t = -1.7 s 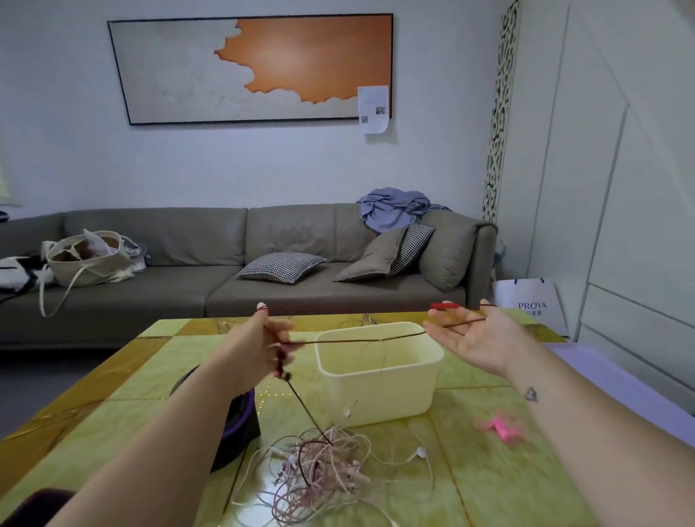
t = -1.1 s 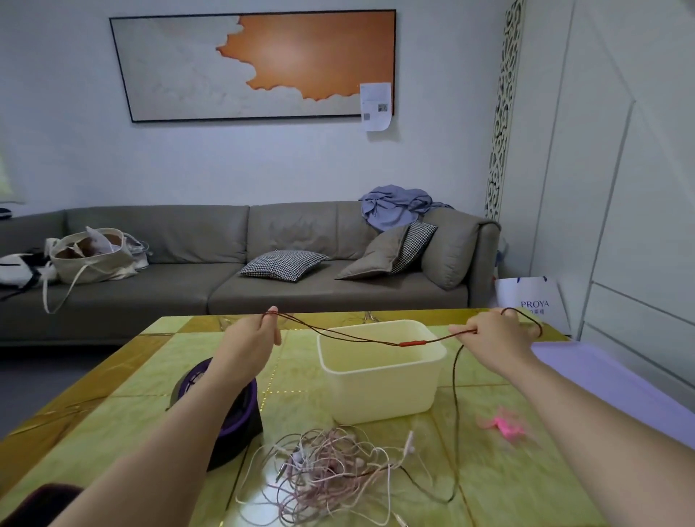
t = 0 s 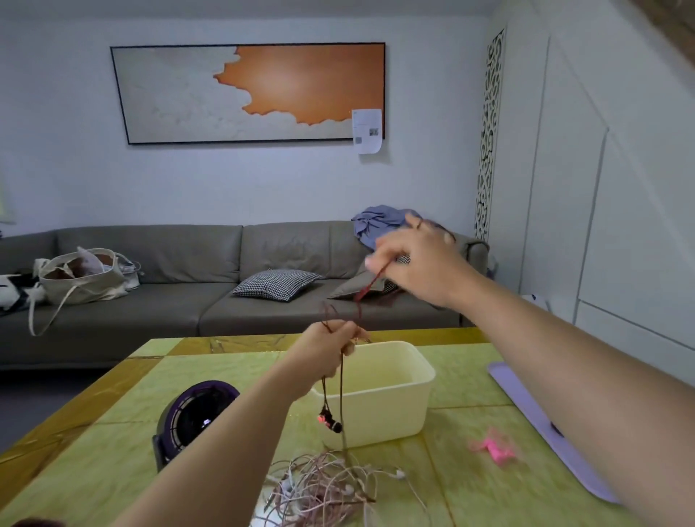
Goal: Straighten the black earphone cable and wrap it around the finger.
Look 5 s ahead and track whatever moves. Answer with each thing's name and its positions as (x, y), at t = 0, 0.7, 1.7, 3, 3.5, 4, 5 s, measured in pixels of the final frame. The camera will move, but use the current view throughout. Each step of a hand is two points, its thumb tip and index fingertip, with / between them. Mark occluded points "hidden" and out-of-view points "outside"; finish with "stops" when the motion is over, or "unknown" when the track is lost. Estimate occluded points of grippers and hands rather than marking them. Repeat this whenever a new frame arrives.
dark red and black earphones: (356, 310) (351, 266) (483, 441) (425, 368) (451, 398) (414, 373) (411, 382)
left hand: (354, 325)/(368, 339) (336, 266)/(350, 285) (470, 401)/(473, 417) (418, 325)/(427, 331) (433, 310)/(458, 300) (406, 353)/(430, 369) (403, 345)/(433, 354)
right hand: (362, 258)/(363, 268) (386, 251)/(373, 267) (521, 411)/(514, 414) (442, 408)/(435, 407) (433, 344)/(428, 363) (414, 328)/(423, 359) (420, 398)/(421, 414)

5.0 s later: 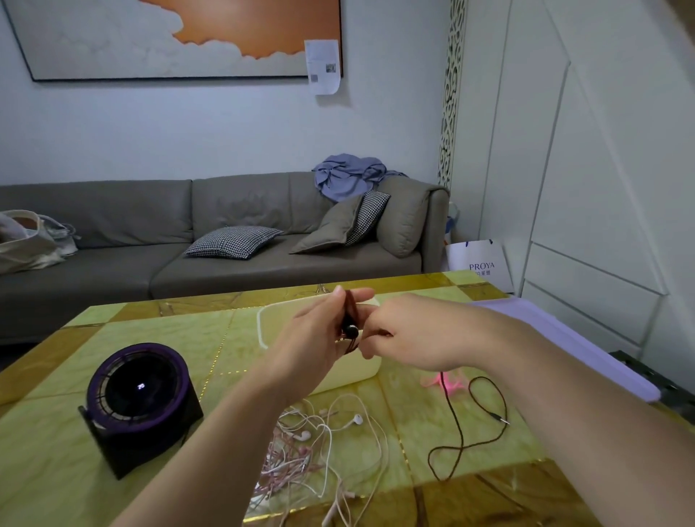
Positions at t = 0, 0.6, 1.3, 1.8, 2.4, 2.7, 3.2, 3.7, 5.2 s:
dark red and black earphones: (351, 326) (359, 353) (295, 427) (327, 442) (311, 447) (317, 440) (303, 431) (324, 443) (310, 435)
left hand: (341, 288)/(376, 296) (360, 319)/(393, 341) (292, 397)/(318, 408) (320, 414)/(349, 423) (306, 411)/(336, 430) (303, 405)/(338, 408) (295, 401)/(327, 406) (324, 416)/(348, 419) (304, 411)/(339, 409)
right hand: (358, 342)/(361, 358) (343, 295)/(361, 317) (296, 397)/(309, 423) (326, 388)/(332, 411) (321, 400)/(319, 415) (320, 399)/(315, 417) (311, 418)/(316, 438) (324, 399)/(327, 417) (341, 377)/(338, 399)

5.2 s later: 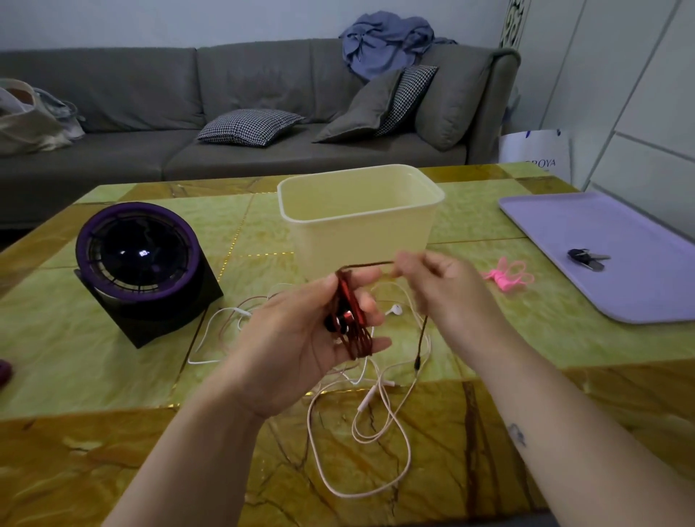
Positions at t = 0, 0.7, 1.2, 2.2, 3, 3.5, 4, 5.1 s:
dark red and black earphones: (351, 315) (353, 311) (337, 319) (342, 336) (347, 368) (356, 368) (374, 325) (381, 325)
left hand: (344, 283)/(392, 285) (350, 267)/(394, 260) (330, 283)/(367, 286) (343, 292)/(357, 311) (388, 325)/(387, 356) (388, 314)/(394, 350) (376, 315)/(385, 321) (392, 332)/(391, 345)
right hand: (392, 248)/(387, 276) (358, 291)/(367, 321) (349, 322)/(362, 346) (354, 311)/(341, 318) (371, 337)/(353, 329) (372, 322)/(370, 344) (387, 309)/(388, 334) (373, 304)/(374, 322)

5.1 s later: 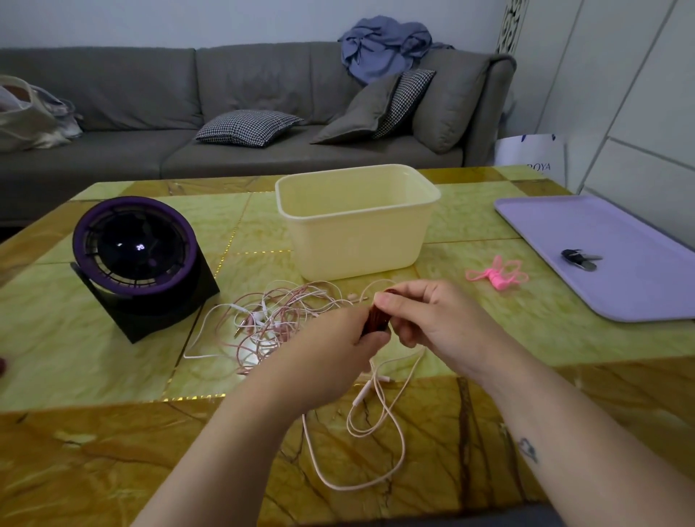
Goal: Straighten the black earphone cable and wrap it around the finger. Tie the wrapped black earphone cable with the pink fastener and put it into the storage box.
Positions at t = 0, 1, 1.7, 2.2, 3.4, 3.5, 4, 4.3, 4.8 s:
dark red and black earphones: (377, 318) (455, 255) (450, 254) (448, 256) (358, 303) (350, 300) (355, 302) (352, 298) (348, 296)
pink cable fastener: hidden (501, 279) (501, 278) (501, 283) (396, 326) (389, 324) (381, 318) (378, 310) (374, 309)
left hand: (387, 326)/(387, 338) (456, 265)/(445, 275) (453, 264)/(449, 278) (453, 266)/(449, 282) (375, 305)/(387, 331) (367, 305)/(380, 328) (371, 306)/(377, 333) (366, 301)/(376, 323) (363, 298)/(372, 326)
right hand: (369, 297)/(370, 316) (498, 286)/(495, 271) (495, 282)/(502, 285) (500, 280)/(497, 291) (385, 332)/(384, 316) (375, 328)/(378, 317) (370, 315)/(372, 315) (369, 310)/(371, 307) (370, 310)/(371, 307)

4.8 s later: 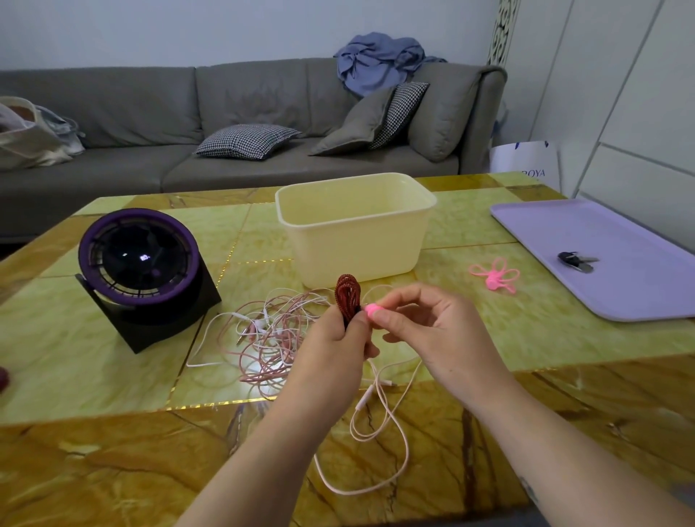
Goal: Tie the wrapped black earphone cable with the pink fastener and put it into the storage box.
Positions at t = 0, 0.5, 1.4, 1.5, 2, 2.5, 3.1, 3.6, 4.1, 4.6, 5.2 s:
dark red and black earphones: (347, 300) (331, 297) (376, 313) (376, 313) (357, 316) (392, 333) (391, 348) (365, 317) (319, 297) (373, 341) (372, 347)
pink cable fastener: (374, 312) (379, 322) (346, 326) (347, 326) (352, 314) (383, 332) (384, 332) (360, 319) (332, 302) (388, 315) (389, 330)
left hand: (363, 301)/(372, 328) (348, 301)/(354, 330) (373, 347)/(388, 369) (374, 346)/(394, 355) (351, 303)/(376, 314) (389, 320)/(408, 329) (382, 340)/(393, 354) (356, 297)/(379, 294) (310, 276)/(326, 279) (380, 321)/(394, 308) (387, 339)/(396, 336)
right hand: (370, 313)/(371, 310) (403, 302)/(379, 317) (359, 325)/(339, 329) (360, 320)/(340, 336) (373, 317)/(367, 304) (398, 352)/(382, 339) (370, 332)/(377, 332) (360, 329)/(359, 315) (356, 328)/(359, 318) (395, 337)/(396, 325) (385, 350)/(380, 339)

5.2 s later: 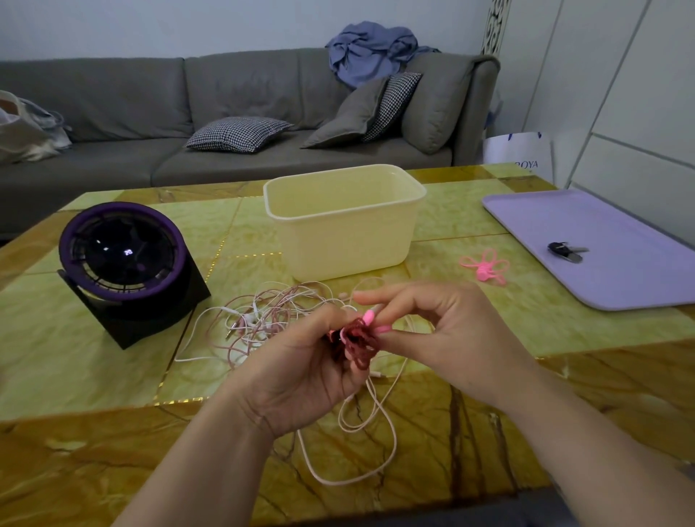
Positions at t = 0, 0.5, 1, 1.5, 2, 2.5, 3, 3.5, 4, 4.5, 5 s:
dark red and black earphones: (355, 339) (352, 329) (368, 316) (357, 309) (361, 306) (364, 320) (361, 323) (366, 332) (362, 331) (372, 324) (348, 323)
pink cable fastener: (372, 322) (375, 315) (381, 306) (383, 293) (372, 298) (377, 309) (372, 308) (385, 316) (378, 315) (376, 322) (370, 317)
left hand: (370, 330)/(380, 327) (365, 309)/(392, 307) (400, 318)/(393, 299) (382, 303)/(378, 295) (368, 308)/(376, 285) (371, 318)/(379, 310) (367, 308)/(383, 308) (390, 329)/(385, 315) (390, 323)/(380, 309) (392, 322)/(386, 299) (368, 313)/(377, 317)
right hand: (368, 342)/(363, 331) (362, 335)/(367, 325) (378, 313)/(382, 308) (385, 302)/(381, 294) (381, 295)/(369, 281) (374, 300)/(367, 296) (375, 316)/(364, 305) (389, 319)/(389, 302) (372, 322)/(359, 305) (380, 315)/(375, 306) (370, 316)/(368, 307)

